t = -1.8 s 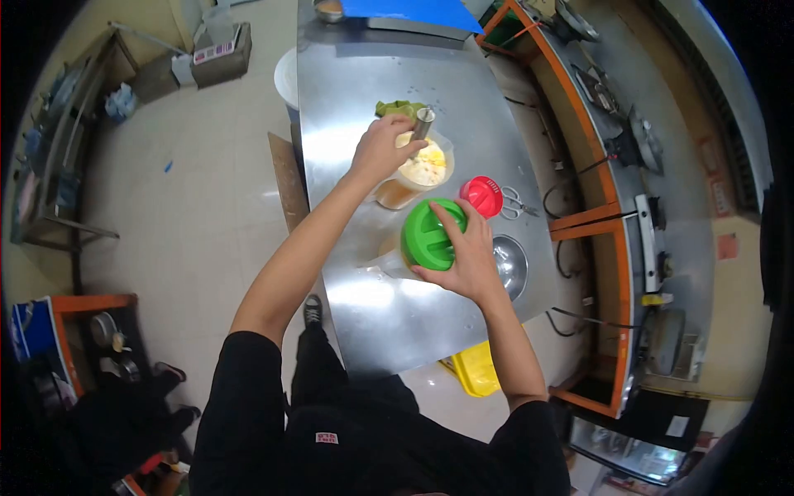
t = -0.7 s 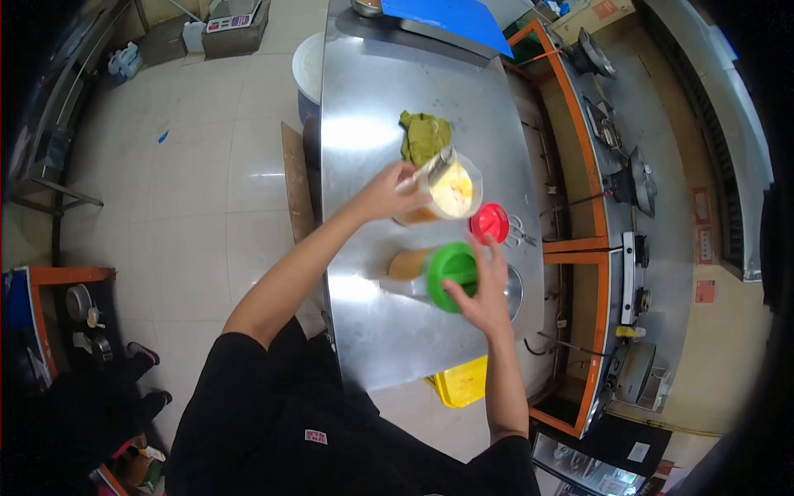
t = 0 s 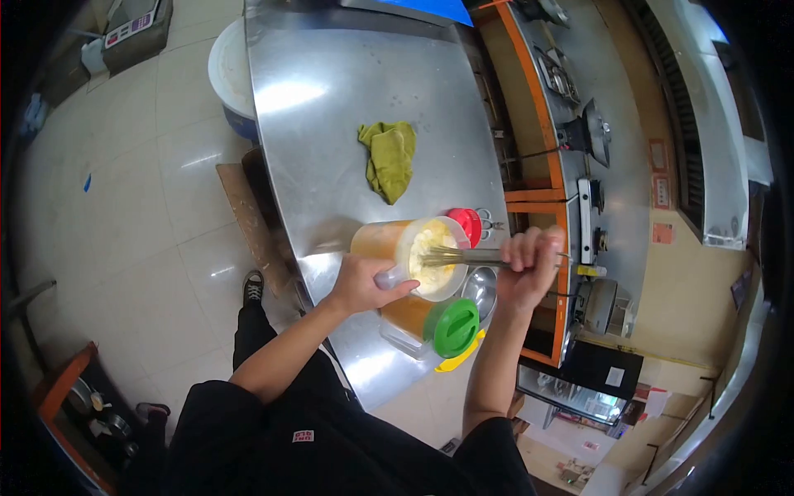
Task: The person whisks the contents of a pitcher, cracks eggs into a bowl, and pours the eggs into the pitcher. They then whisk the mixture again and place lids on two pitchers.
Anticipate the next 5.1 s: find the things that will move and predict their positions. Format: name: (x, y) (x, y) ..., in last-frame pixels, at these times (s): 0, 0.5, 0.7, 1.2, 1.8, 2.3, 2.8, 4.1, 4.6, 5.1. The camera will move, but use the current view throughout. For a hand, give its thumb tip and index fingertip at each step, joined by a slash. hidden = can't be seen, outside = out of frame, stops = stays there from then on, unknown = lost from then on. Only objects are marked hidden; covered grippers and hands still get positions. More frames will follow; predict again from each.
metal whisk: (474, 257) (482, 275) (476, 277) (434, 270) (432, 276) (465, 312) (415, 281) (440, 328) (435, 271) (455, 298)
clear pitcher of egg mixture: (407, 254) (394, 261) (386, 262) (391, 257) (390, 258) (378, 267) (382, 267) (394, 262) (396, 268) (389, 273)
left hand: (415, 287)/(393, 281) (392, 290)/(372, 284) (384, 287)/(364, 278) (375, 285)/(360, 277) (370, 288)/(350, 281) (368, 276)/(359, 265) (365, 291)/(345, 285) (372, 284)/(360, 277) (377, 285)/(363, 283) (368, 289)/(357, 280)
right hand: (560, 239)/(539, 258) (562, 247)/(549, 285) (560, 258)/(548, 294) (527, 264)/(513, 289) (540, 302)/(521, 326) (541, 300)/(529, 307) (493, 298)/(480, 295) (452, 369)/(462, 375) (496, 242)/(491, 277) (519, 279)/(508, 304)

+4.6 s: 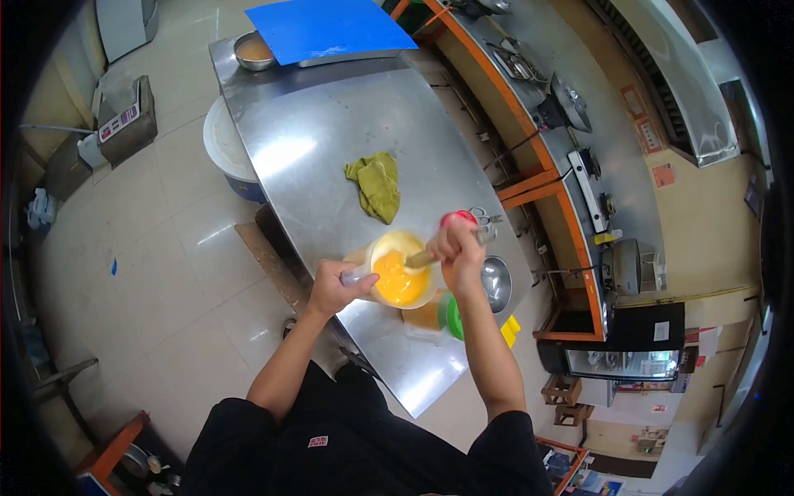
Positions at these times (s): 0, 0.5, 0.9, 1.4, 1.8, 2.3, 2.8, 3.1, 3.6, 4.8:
metal whisk: (422, 259) (446, 276) (443, 276) (460, 268) (450, 267) (443, 258) (432, 257) (453, 256) (425, 248) (376, 229)
clear pitcher of egg mixture: (395, 268) (391, 273) (392, 277) (401, 270) (394, 272) (393, 258) (392, 247) (388, 252) (389, 249) (365, 253)
left hand: (376, 280)/(366, 282) (372, 286)/(363, 284) (384, 302)/(375, 294) (384, 284)/(373, 284) (381, 280)/(369, 281) (383, 270)/(366, 270) (385, 269)/(370, 273) (373, 250)/(359, 251) (380, 278)/(370, 274) (373, 271)/(354, 274)
right hand: (455, 218)/(463, 248) (489, 244)/(485, 266) (510, 257)/(500, 283) (516, 239)/(501, 251) (546, 233)/(527, 266) (563, 255)/(544, 282) (496, 229)/(487, 256) (534, 236)/(522, 256) (499, 240)/(493, 250) (414, 200)/(429, 221)

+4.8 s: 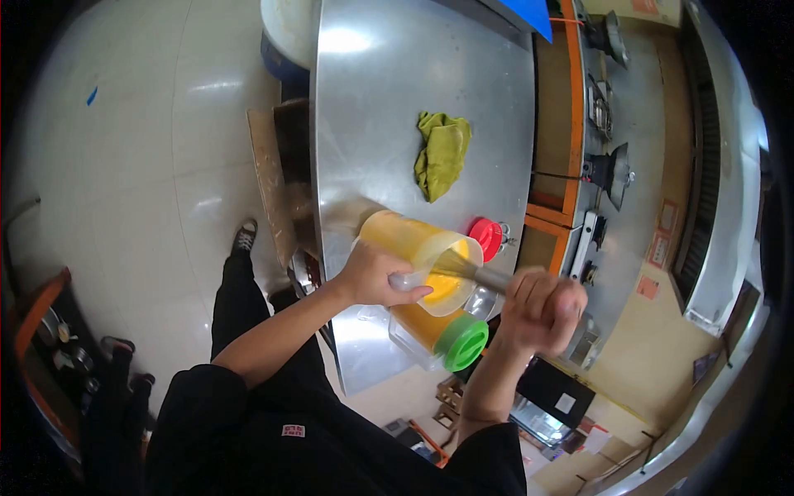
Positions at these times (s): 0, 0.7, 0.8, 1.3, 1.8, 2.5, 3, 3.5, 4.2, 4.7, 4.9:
metal whisk: (486, 278) (460, 282) (474, 278) (454, 275) (448, 282) (495, 307) (503, 306) (579, 363) (607, 386) (565, 383) (480, 346)
clear pitcher of egg mixture: (419, 254) (418, 250) (418, 250) (414, 249) (417, 253) (415, 254) (434, 259) stops
left hand: (426, 291)/(399, 279) (425, 298)/(396, 282) (424, 298)/(396, 283) (424, 301)/(399, 281) (425, 300)/(394, 284) (424, 294)/(392, 276) (413, 287)/(408, 265) (591, 352)/(611, 324) (627, 381)/(647, 360) (608, 418)/(630, 389) (496, 432)/(502, 392)
right hand: (568, 299)/(552, 316) (546, 298)/(524, 322) (556, 303)/(535, 322) (534, 272)/(519, 298) (526, 289)/(507, 311) (588, 352)/(559, 365) (572, 302)/(552, 323) (649, 349)/(613, 325) (479, 246)/(502, 229) (494, 244)/(496, 242) (496, 257)/(494, 252)

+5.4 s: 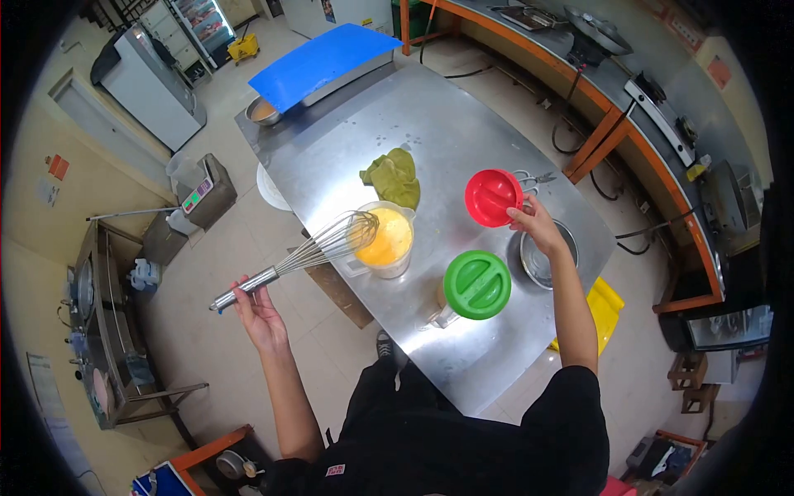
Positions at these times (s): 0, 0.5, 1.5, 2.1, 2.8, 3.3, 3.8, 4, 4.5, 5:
metal whisk: (290, 263) (305, 263) (306, 252) (319, 248) (312, 242) (315, 184) (302, 194) (294, 199) (288, 196) (300, 183)
red pitcher lid: (494, 197) (487, 198) (432, 241) (482, 223) (470, 223) stops
empty steel mixing bowl: (547, 254) (547, 254) (547, 254) (547, 254) (555, 219) (440, 147) (355, 168) (347, 173) (330, 165) (327, 158)
left hand: (234, 294)/(235, 281) (252, 300)/(257, 287) (257, 291)/(263, 280) (262, 289)/(271, 277) (256, 280)/(264, 270) (259, 216)/(267, 210) (266, 206)/(260, 201) (265, 198)/(270, 189) (270, 194)/(279, 188) (274, 192)/(280, 188)
right hand: (510, 209)/(513, 200) (500, 218)/(507, 200) (464, 274)/(450, 249) (494, 246)/(489, 224) (573, 240)/(573, 239) (471, 142)/(480, 150) (385, 162)/(381, 166) (373, 163)/(370, 167) (352, 148)/(354, 153) (374, 125)/(370, 137)

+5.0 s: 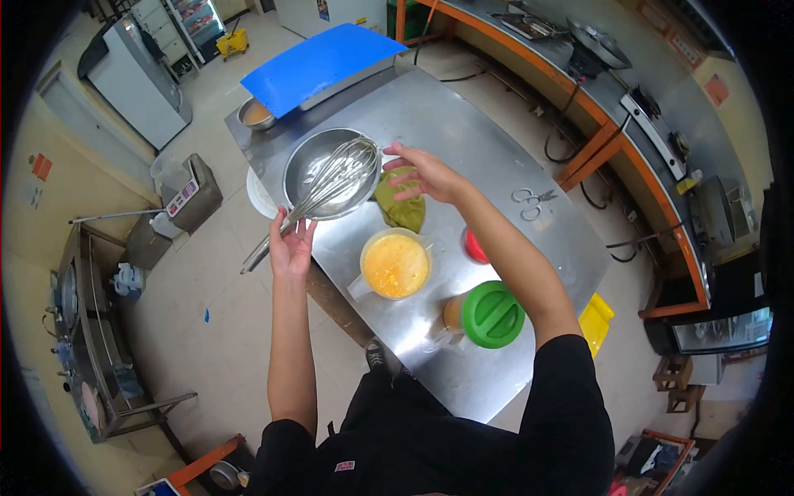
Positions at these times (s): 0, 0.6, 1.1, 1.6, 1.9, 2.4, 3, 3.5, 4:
metal whisk: (308, 203) (314, 222) (296, 233) (308, 227) (311, 227) (304, 234) (295, 241) stops
red pitcher lid: (478, 246) (478, 246) (478, 246) (475, 241) (472, 230) (365, 260) (381, 261) (395, 263) (395, 263)
empty steel mixing bowl: (333, 174) (336, 204) (326, 205) (325, 211) stops
left hand: (279, 213)/(285, 208) (284, 234)/(284, 229) (281, 227)/(277, 226) (300, 225)/(301, 224) (307, 224)/(308, 223) (303, 228)/(301, 229) (295, 237)/(293, 236) (293, 244)/(292, 245) (291, 244)/(290, 245)
right hand: (395, 146)/(385, 157) (380, 169)/(376, 171) (431, 198)/(425, 189) (470, 253)/(475, 210) (473, 247)/(470, 206) (384, 290)/(344, 247) (366, 283)/(364, 231) (456, 275)/(466, 230) (476, 315)/(508, 269)

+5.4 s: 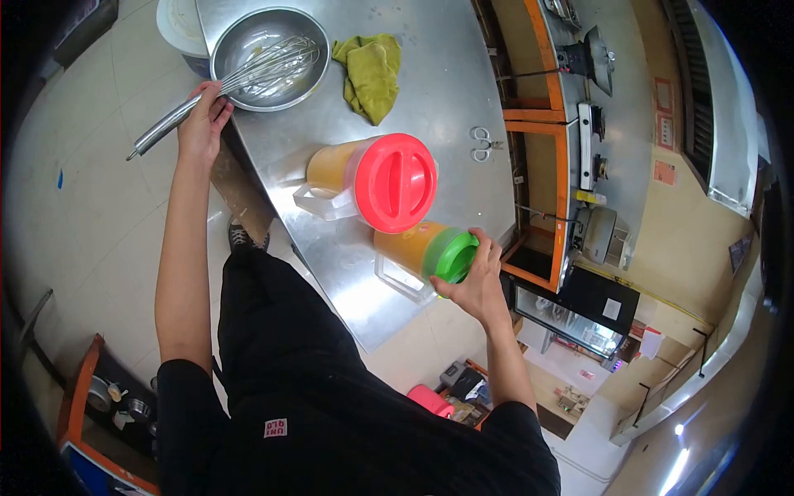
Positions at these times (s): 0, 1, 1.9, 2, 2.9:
left hand: (215, 84)/(212, 84) (220, 81)/(216, 80) (223, 79)/(218, 77) (223, 79)/(218, 77) (231, 74)/(227, 74)
right hand: (438, 281)/(475, 232) (451, 271)/(474, 228) (443, 292)/(457, 236) (443, 293)/(457, 237) (451, 259)/(485, 235)

